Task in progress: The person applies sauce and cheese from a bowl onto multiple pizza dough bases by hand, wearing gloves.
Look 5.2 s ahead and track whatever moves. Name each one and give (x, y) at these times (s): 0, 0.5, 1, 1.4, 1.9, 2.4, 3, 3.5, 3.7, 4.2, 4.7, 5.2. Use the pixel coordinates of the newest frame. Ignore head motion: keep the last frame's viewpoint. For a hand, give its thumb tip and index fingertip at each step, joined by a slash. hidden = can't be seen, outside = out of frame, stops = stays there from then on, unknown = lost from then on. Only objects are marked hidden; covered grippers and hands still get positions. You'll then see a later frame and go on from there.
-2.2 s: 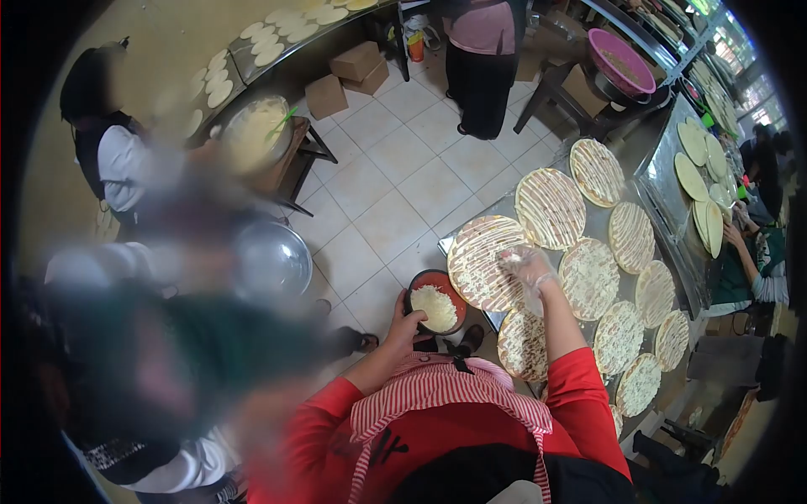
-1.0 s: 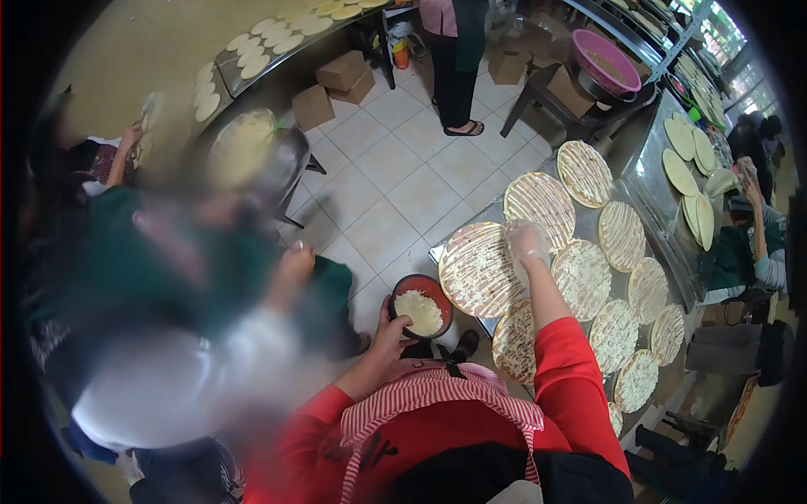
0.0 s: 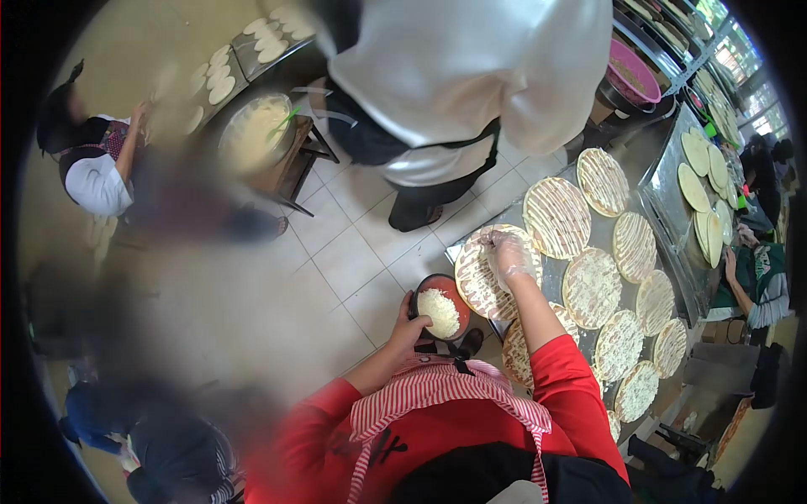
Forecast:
red and black bowl of shredded cheese: (440, 307) (441, 307) (433, 290) (433, 298) (424, 298) (412, 302) (419, 287) (422, 289) (422, 290) (432, 291) (469, 295) (482, 300)
left hand: (429, 323)/(410, 294) (429, 321)/(411, 292) (411, 316)/(398, 276) (413, 318)/(403, 281) (407, 316)/(393, 283) (395, 321)/(381, 290) (399, 307)/(394, 276) (403, 309)/(396, 276) (402, 309)/(396, 278) (410, 310)/(401, 275) (446, 314)/(443, 269) (456, 316)/(457, 277)
right hand: (482, 247)/(490, 241) (483, 243)/(493, 244) (417, 308)/(415, 275) (427, 322)/(425, 310) (480, 275)/(482, 265) (530, 241)/(534, 236) (543, 280)/(551, 281) (525, 297)/(529, 293) (509, 305)/(515, 300) (535, 286)/(539, 283) (467, 308)/(478, 302) (475, 313)/(473, 297)

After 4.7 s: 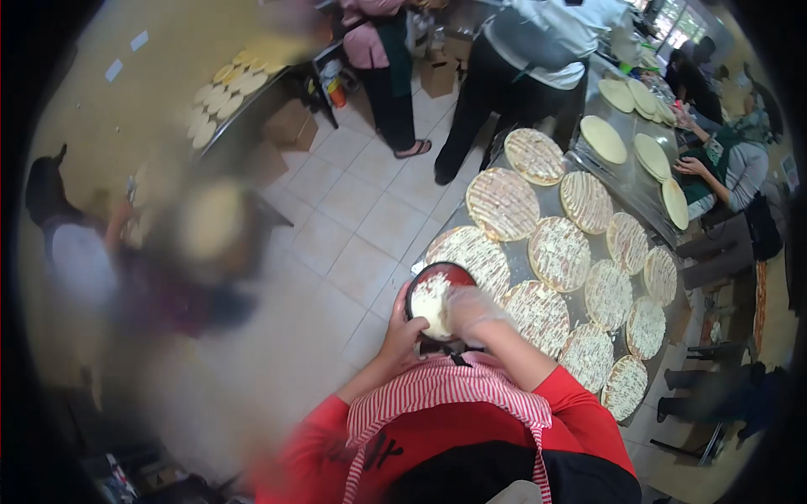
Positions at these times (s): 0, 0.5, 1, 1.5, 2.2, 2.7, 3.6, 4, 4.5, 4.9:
red and black bowl of shredded cheese: (440, 300) (454, 301) (419, 298) (407, 298) (391, 297) (420, 308) (506, 304) (598, 307) (622, 320) (625, 319)
left hand: (425, 323)/(409, 286) (436, 322)/(425, 289) (403, 319)/(392, 292) unknown
right hand: (443, 312)/(452, 304) (450, 313)/(444, 300) (506, 299)/(505, 287) (507, 285)/(510, 284) (488, 303)/(492, 299) (455, 296)/(452, 287) (496, 326)/(494, 300) (624, 300)/(617, 288) (682, 280)/(678, 277) (670, 260)/(671, 254)

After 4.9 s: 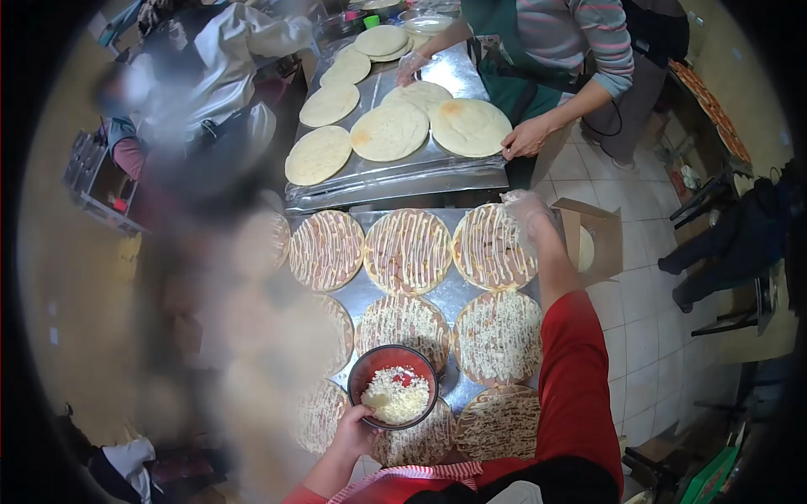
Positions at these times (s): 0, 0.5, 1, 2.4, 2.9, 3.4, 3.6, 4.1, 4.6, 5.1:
red and black bowl of shredded cheese: (393, 387) (395, 386) (396, 387) (391, 390) (421, 333) (436, 326) (445, 312) (427, 343) (408, 369) (409, 370)
left hand: (369, 409)/(376, 396) (367, 408)/(377, 402) (367, 409)/(378, 403) (366, 414)/(368, 395) (402, 353)/(382, 327) (415, 339)/(403, 318) (426, 325)/(417, 309) (406, 359)/(399, 338) (385, 388)/(378, 364) (385, 392)/(378, 364)
right hand: (504, 208)/(505, 197) (507, 238)/(503, 229) (497, 264)/(491, 259) (475, 224)/(475, 225) (436, 306)/(429, 298) (447, 360)/(438, 346) (451, 321)/(442, 307) (476, 259)/(474, 254) (472, 219)/(469, 219) (517, 203)/(518, 203)

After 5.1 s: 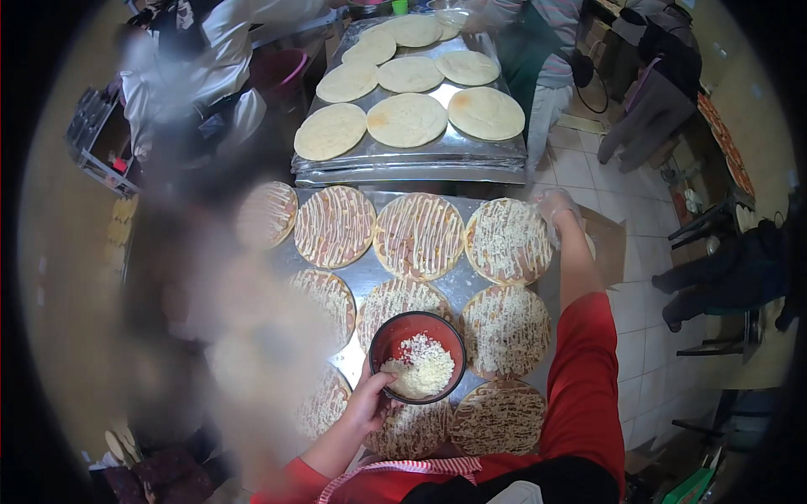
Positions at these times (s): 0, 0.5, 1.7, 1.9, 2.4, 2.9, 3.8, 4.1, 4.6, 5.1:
red and black bowl of shredded cheese: (417, 357) (428, 359) (448, 325) (457, 322) (480, 313) (445, 352) (434, 371) (431, 373) (409, 394) (347, 471)
left hand: (392, 377)/(385, 348) (401, 377)/(395, 351) (428, 337)/(412, 310) (436, 335)/(415, 306) (455, 319)/(451, 305) (417, 357)/(420, 349) (396, 379)/(412, 382) (396, 382)/(410, 382) (375, 399)/(388, 393) (314, 467)/(332, 461)
right hand: (534, 200)/(535, 200) (527, 253)/(525, 245) (454, 362)/(456, 330) (463, 359)/(452, 325) (483, 300)/(476, 286) (538, 237)/(535, 235) (552, 239)/(555, 237) (549, 260)/(552, 254) (470, 340)/(462, 331) (332, 503)/(337, 486)

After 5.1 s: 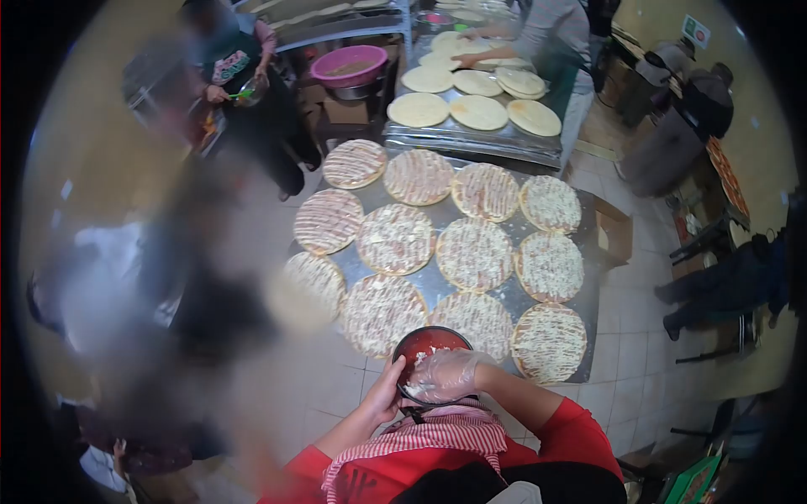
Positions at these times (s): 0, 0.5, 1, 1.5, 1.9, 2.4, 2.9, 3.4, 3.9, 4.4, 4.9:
red and black bowl of shredded cheese: (432, 364) (370, 395) (370, 378) (421, 311) (438, 306) (439, 295) (438, 296) (434, 297) (432, 297) (431, 292) (430, 272)
left hand: (402, 357)/(414, 359) (347, 396)/(342, 380) (333, 379)/(340, 359) (388, 308)/(398, 309) (405, 303)/(421, 308) (407, 294)/(422, 299) (403, 295)/(418, 299) (399, 296)/(413, 302) (396, 300)/(411, 303) (398, 292)/(412, 297) (402, 274)/(410, 279)
right hand: (422, 393)/(422, 379) (371, 426)/(366, 400) (359, 388)/(354, 372) (427, 280)/(423, 273) (492, 198)/(491, 194) (490, 175)/(487, 172) (493, 167)/(491, 167) (484, 155)/(482, 157) (477, 159)/(476, 160) (469, 174)/(470, 175) (466, 167)/(469, 169)

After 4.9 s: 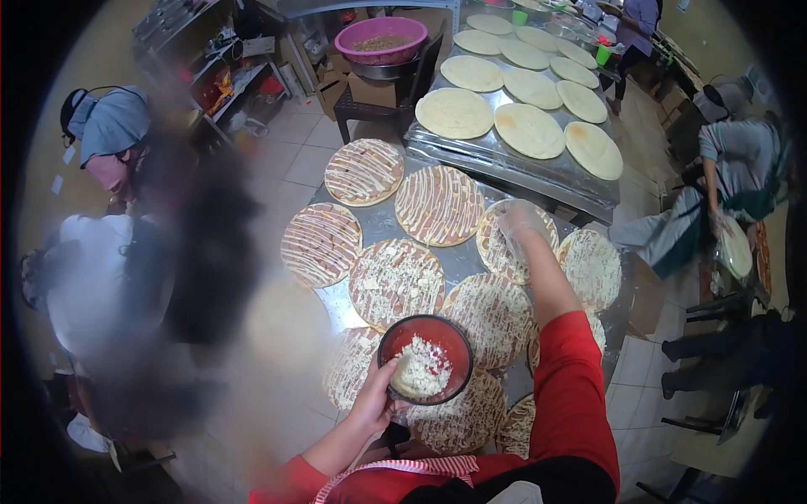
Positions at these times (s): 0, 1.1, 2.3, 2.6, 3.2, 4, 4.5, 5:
red and black bowl of shredded cheese: (425, 359) (474, 312) (454, 381) (453, 382) (450, 385) (456, 371) (453, 343) (473, 338)
left hand: (389, 362)/(401, 358) (447, 311)/(437, 302) (419, 379)/(418, 363) (418, 381)/(416, 363) (414, 387)/(412, 369) (426, 372)/(419, 354) (427, 346)/(415, 326) (445, 341)/(441, 328)
right hand: (501, 213)/(504, 213) (479, 287)/(467, 278) (549, 217)/(548, 216) (541, 245)/(540, 245) (556, 233)/(557, 230) (549, 246)/(546, 242) (457, 378)/(453, 358) (513, 298)/(504, 288)

